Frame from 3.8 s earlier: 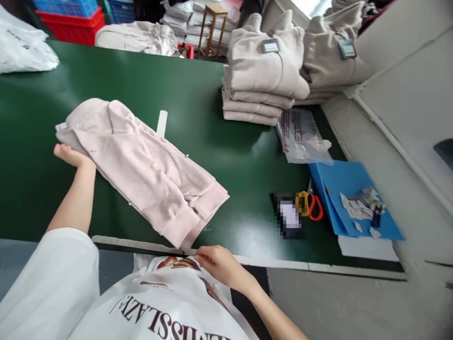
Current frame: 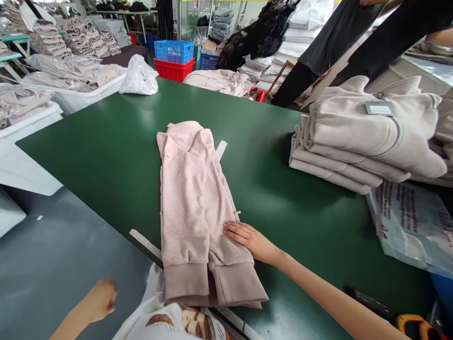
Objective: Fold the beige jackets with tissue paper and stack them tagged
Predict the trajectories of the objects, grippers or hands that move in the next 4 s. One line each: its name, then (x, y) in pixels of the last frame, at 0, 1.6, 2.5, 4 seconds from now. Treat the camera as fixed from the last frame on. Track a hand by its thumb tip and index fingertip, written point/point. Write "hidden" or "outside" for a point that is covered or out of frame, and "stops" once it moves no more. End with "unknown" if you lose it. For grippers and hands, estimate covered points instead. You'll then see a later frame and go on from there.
beige zip jacket with hang tag: (200, 210) (196, 176) (223, 185) (241, 254)
left hand: (112, 309)/(109, 311) (179, 141)/(178, 148) (229, 209)/(232, 208) (242, 238)/(243, 222)
right hand: (237, 244)/(222, 233) (212, 146)/(213, 153) (271, 224)/(268, 223) (260, 237)/(258, 234)

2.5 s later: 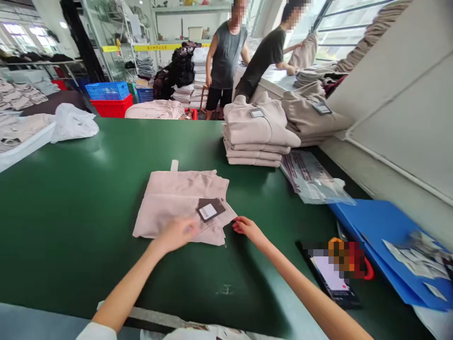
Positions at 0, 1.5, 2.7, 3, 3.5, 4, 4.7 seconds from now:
beige zip jacket with hang tag: (183, 206) (215, 267) (213, 262) (217, 249) (279, 120) (270, 107) (270, 107)
left hand: (194, 227)/(196, 224) (213, 249)/(210, 233) (182, 249)/(181, 244) (187, 230)/(188, 227) (249, 91)/(240, 96) (246, 110)/(240, 112) (223, 141)/(218, 141)
right hand: (233, 223)/(231, 222) (225, 241)/(225, 238) (247, 249)/(246, 248) (248, 243)/(241, 237) (320, 96)/(314, 100) (288, 111)/(290, 114) (317, 140)/(319, 137)

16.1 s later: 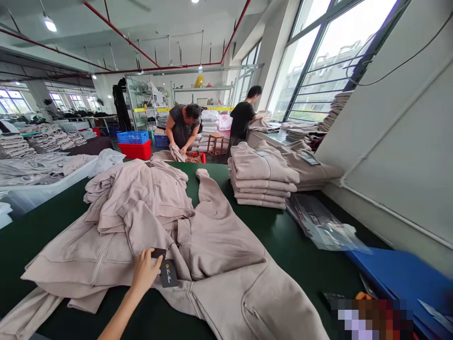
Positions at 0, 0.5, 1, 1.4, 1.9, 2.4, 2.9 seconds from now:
beige zip jacket with hang tag: (226, 264) (225, 262) (240, 265) (243, 263) (240, 260) (240, 260) (257, 280)
pile of unfolded beige jackets: (117, 227) (117, 227) (117, 227) (130, 216) (118, 213) (115, 212) (128, 203)
left hand: (163, 258)/(163, 253) (204, 254)/(200, 249) (200, 276)/(201, 262) (142, 247)/(143, 241) (107, 246)/(109, 244) (146, 242)/(144, 229) (197, 266)/(211, 259)

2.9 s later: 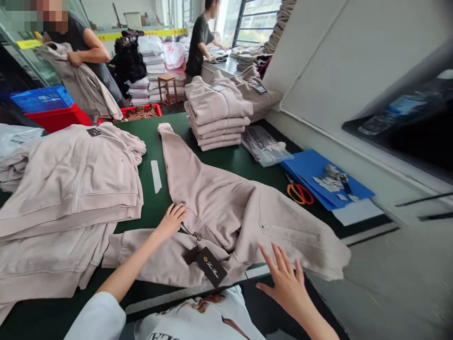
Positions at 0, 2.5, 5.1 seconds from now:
beige zip jacket with hang tag: (230, 222) (225, 236) (195, 229)
left hand: (177, 224)/(188, 213) (204, 268)/(226, 268) (165, 237)/(166, 228)
right hand: (260, 277)/(256, 248) outside (207, 195)/(204, 195)

